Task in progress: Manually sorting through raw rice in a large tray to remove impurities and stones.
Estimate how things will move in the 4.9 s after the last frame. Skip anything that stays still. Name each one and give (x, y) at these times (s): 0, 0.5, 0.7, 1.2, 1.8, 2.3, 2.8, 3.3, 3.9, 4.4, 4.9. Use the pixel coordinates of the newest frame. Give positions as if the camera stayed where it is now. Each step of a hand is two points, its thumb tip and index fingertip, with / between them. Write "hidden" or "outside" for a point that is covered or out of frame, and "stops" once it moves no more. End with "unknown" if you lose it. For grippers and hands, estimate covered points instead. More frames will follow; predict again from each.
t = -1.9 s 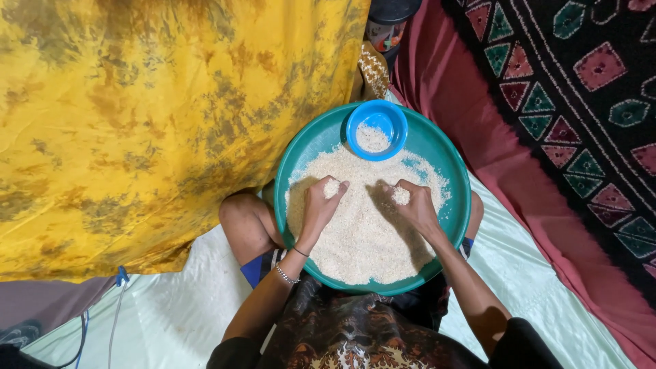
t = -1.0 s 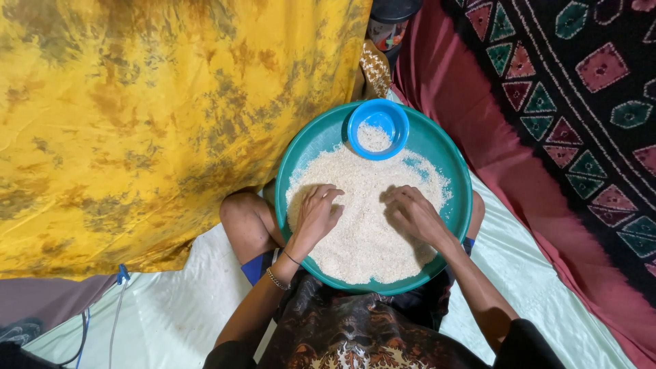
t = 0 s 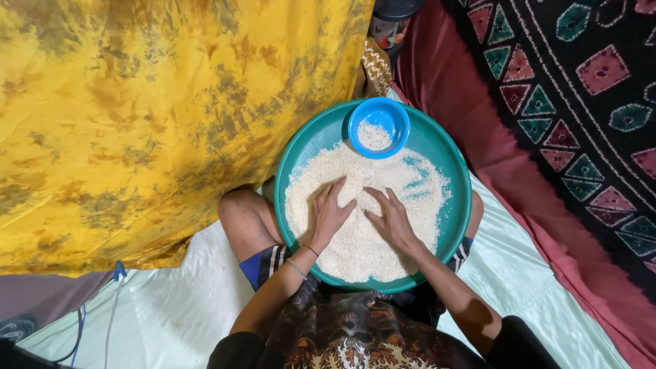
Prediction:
left hand: (356, 200)/(346, 176) (344, 205)/(338, 186) (342, 204)/(334, 186) (340, 205)/(334, 187) (335, 196)/(335, 188) (333, 195)/(332, 187) (358, 217)/(354, 191) (352, 216)/(346, 190) (344, 215)/(347, 192) (340, 211)/(344, 194) (344, 208)/(332, 188)
right hand: (363, 213)/(364, 188) (378, 216)/(367, 189) (379, 219)/(365, 191) (374, 219)/(365, 195) (358, 198)/(360, 191) (364, 197)/(360, 198) (355, 200)/(354, 185) (368, 257)/(373, 206) (390, 225)/(368, 201) (362, 206)/(362, 194) (356, 226)/(354, 210)

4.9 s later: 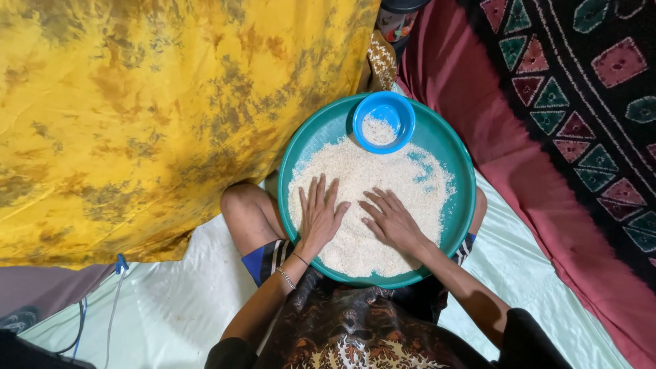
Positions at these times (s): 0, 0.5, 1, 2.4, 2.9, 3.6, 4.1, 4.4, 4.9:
left hand: (349, 200)/(337, 180) (361, 205)/(341, 166) (344, 189)/(338, 180) (359, 191)/(351, 178) (348, 192)/(348, 183) (352, 192)/(341, 170) (354, 203)/(346, 172) (338, 271)/(343, 210) (333, 240)/(345, 198)
right hand: (361, 219)/(359, 203) (381, 223)/(383, 195) (380, 207)/(378, 190) (377, 198)/(377, 196) (368, 198)/(367, 192) (383, 193)/(385, 183) (370, 217)/(377, 187) (360, 272)/(358, 222) (382, 240)/(362, 230)

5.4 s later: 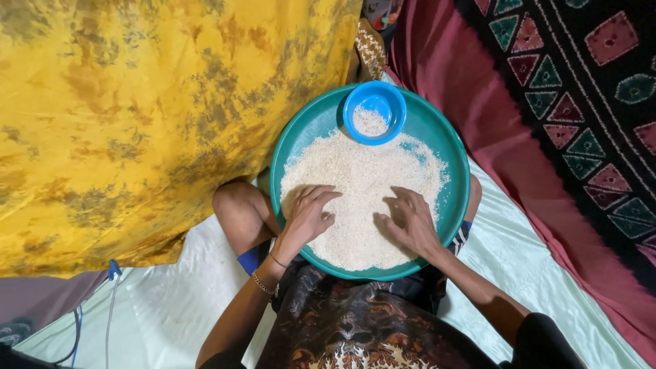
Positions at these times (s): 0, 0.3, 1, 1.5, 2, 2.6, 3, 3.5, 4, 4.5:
left hand: (332, 216)/(340, 196) (324, 196)/(302, 174) (320, 187)/(304, 174) (356, 183)/(352, 166) (344, 191)/(342, 176) (326, 175)/(311, 155) (347, 178)/(336, 164) (358, 193)/(362, 172) (339, 198)/(340, 184) (364, 195)/(363, 173)
right hand: (382, 215)/(384, 200) (405, 203)/(426, 185) (400, 194)/(405, 179) (366, 198)/(370, 177) (379, 206)/(380, 189) (393, 178)/(400, 159) (372, 186)/(380, 164) (365, 197)/(362, 178) (375, 202)/(375, 186) (363, 199)/(361, 178)

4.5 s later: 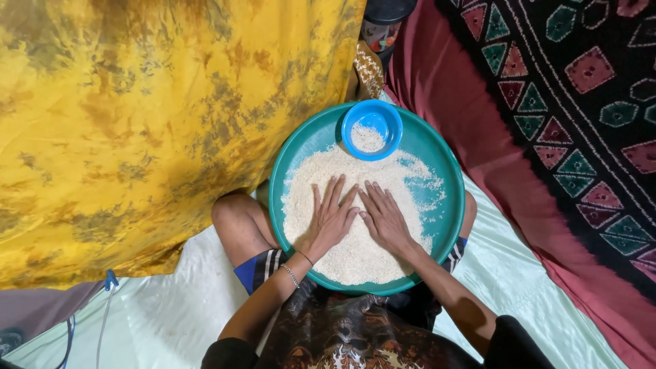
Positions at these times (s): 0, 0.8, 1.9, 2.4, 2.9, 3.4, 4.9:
left hand: (359, 207)/(358, 186) (357, 210)/(355, 190) (339, 210)/(340, 195) (337, 221)/(327, 181) (333, 207)/(329, 193) (347, 201)/(347, 191) (333, 188)/(326, 177)
right hand: (358, 212)/(357, 191) (359, 209)/(361, 188) (380, 219)/(376, 197) (374, 230)/(365, 200) (377, 212)/(371, 196) (366, 209)/(360, 197) (363, 204)/(362, 187)

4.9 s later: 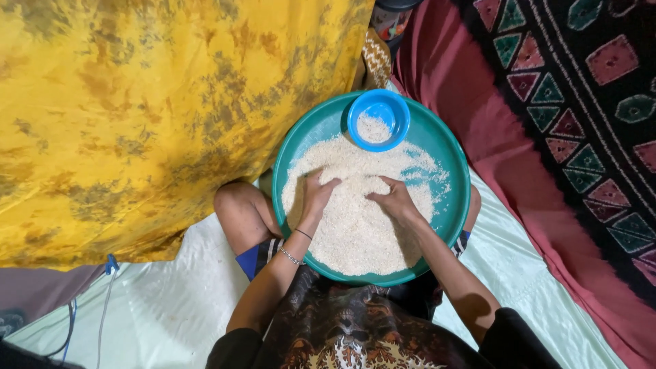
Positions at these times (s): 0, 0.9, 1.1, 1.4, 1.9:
left hand: (338, 179)/(330, 168) (329, 186)/(329, 172) (328, 185)/(329, 173) (326, 186)/(327, 179) (340, 212)/(341, 210)
right hand: (368, 197)/(367, 179) (386, 169)/(383, 166) (377, 162)/(378, 160) (378, 162)/(381, 162) (373, 171)/(375, 172)

